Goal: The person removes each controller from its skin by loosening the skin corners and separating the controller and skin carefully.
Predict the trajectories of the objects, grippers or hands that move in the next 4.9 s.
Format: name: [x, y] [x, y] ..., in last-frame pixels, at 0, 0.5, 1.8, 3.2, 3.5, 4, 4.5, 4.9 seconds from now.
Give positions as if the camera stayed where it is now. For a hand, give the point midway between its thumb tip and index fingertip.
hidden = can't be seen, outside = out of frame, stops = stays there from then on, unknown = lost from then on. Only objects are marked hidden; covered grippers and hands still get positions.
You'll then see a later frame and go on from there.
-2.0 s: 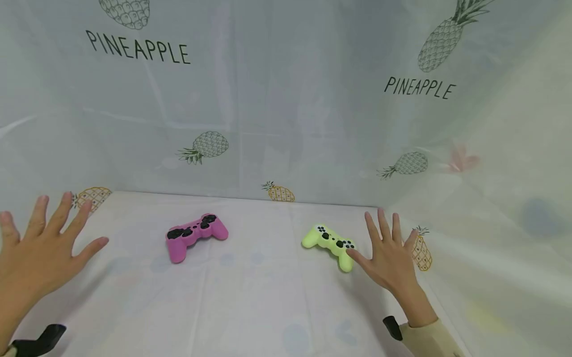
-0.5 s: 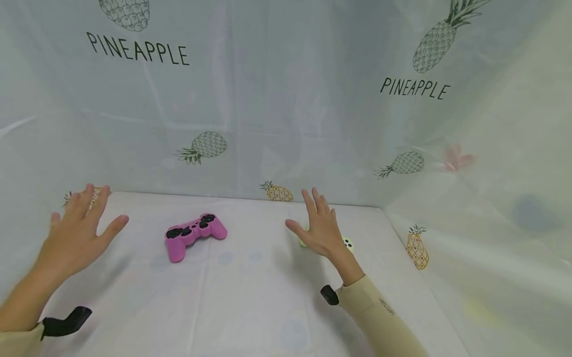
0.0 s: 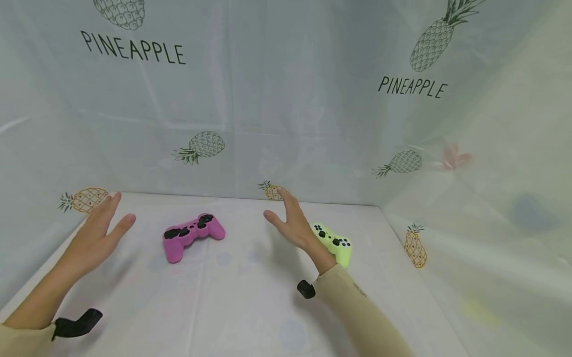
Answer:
black game controller in pink skin: [193, 233] [193, 233] [194, 231] [214, 233] [225, 235] [240, 242] [245, 247] [246, 249]
left hand: [119, 208] [136, 217] [162, 232] [191, 233] [203, 234] [219, 239] [224, 245] [226, 247]
right hand: [272, 201] [245, 204] [209, 216] [232, 227] [244, 232] [260, 240] [267, 247] [268, 249]

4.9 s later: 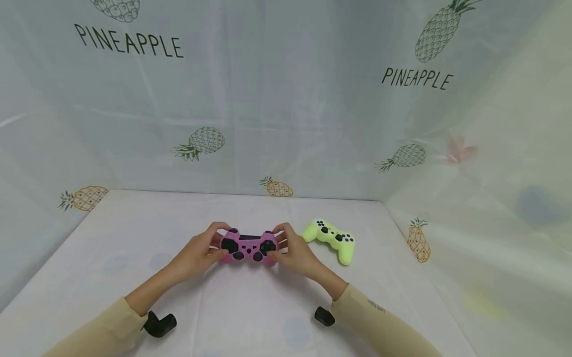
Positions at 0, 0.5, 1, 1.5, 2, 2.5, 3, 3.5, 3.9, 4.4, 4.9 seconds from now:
black game controller in pink skin: [248, 246] [248, 248] [248, 251] [248, 254] [245, 255] [240, 260] stops
left hand: [228, 245] [228, 247] [234, 245] [238, 249] [235, 248] [229, 257] [227, 261] stops
right hand: [271, 246] [270, 249] [270, 252] [268, 256] [262, 262] [256, 268] [255, 259] [253, 260] [254, 261] [254, 260] [253, 257]

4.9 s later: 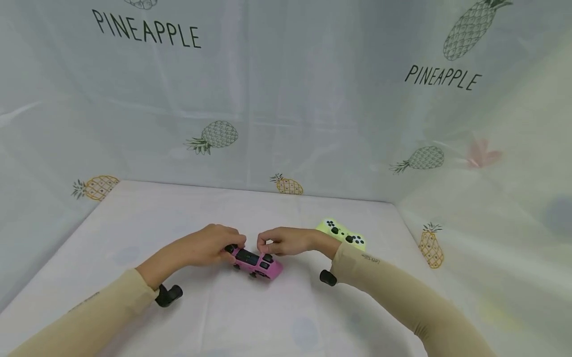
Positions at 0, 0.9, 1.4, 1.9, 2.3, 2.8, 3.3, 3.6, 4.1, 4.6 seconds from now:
black game controller in pink skin: [249, 261] [258, 256] [259, 253] [260, 253] [260, 252] [259, 251] [260, 250] stops
left hand: [236, 261] [243, 255] [246, 252] [246, 251] [247, 251] [248, 249] [249, 247] [249, 246] stops
right hand: [264, 256] [283, 251] [284, 250] [276, 250] [275, 247] [277, 247] [286, 253] stops

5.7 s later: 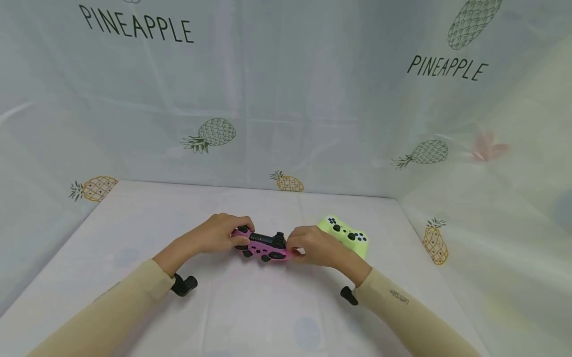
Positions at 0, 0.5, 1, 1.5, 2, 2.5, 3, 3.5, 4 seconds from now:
black game controller in pink skin: [261, 245] [260, 244] [260, 245] [259, 245] [257, 248] [262, 257] stops
left hand: [250, 242] [251, 239] [251, 240] [251, 241] [251, 248] [254, 250] [252, 258] [252, 263] [254, 265]
right hand: [294, 258] [296, 264] [292, 259] [273, 243] [265, 252] [270, 257] [272, 258] [273, 260] [272, 262]

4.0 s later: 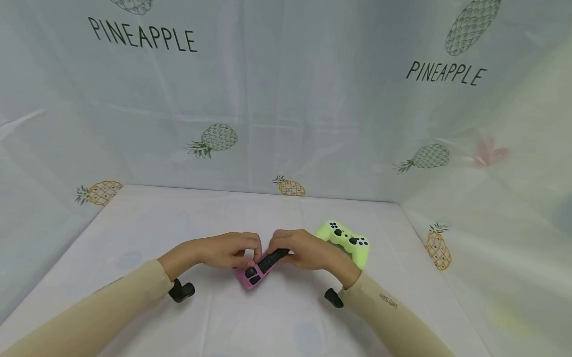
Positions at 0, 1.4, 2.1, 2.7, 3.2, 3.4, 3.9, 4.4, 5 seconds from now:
black game controller in pink skin: [266, 264] [266, 269] [263, 262] [259, 258] [259, 258] [259, 257] [260, 252] [256, 252] [255, 255]
left hand: [255, 269] [252, 269] [239, 255] [234, 253] [241, 249] [244, 249] [244, 252] [239, 255] [237, 257]
right hand: [272, 266] [276, 268] [276, 265] [268, 259] [267, 259] [266, 257] [266, 253] [260, 254] [258, 257]

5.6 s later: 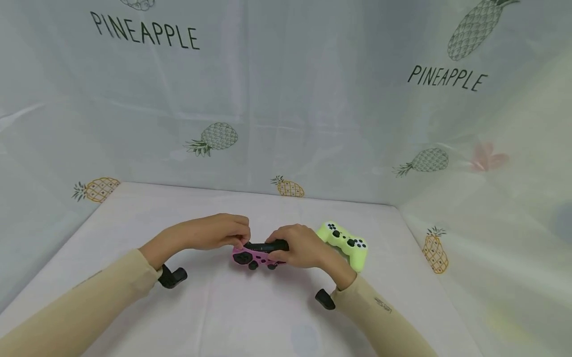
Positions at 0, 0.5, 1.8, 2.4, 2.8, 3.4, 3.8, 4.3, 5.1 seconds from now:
left hand: [240, 251] [240, 249] [232, 252] [232, 252] [230, 256] [222, 265] [227, 258] [230, 255] [233, 249]

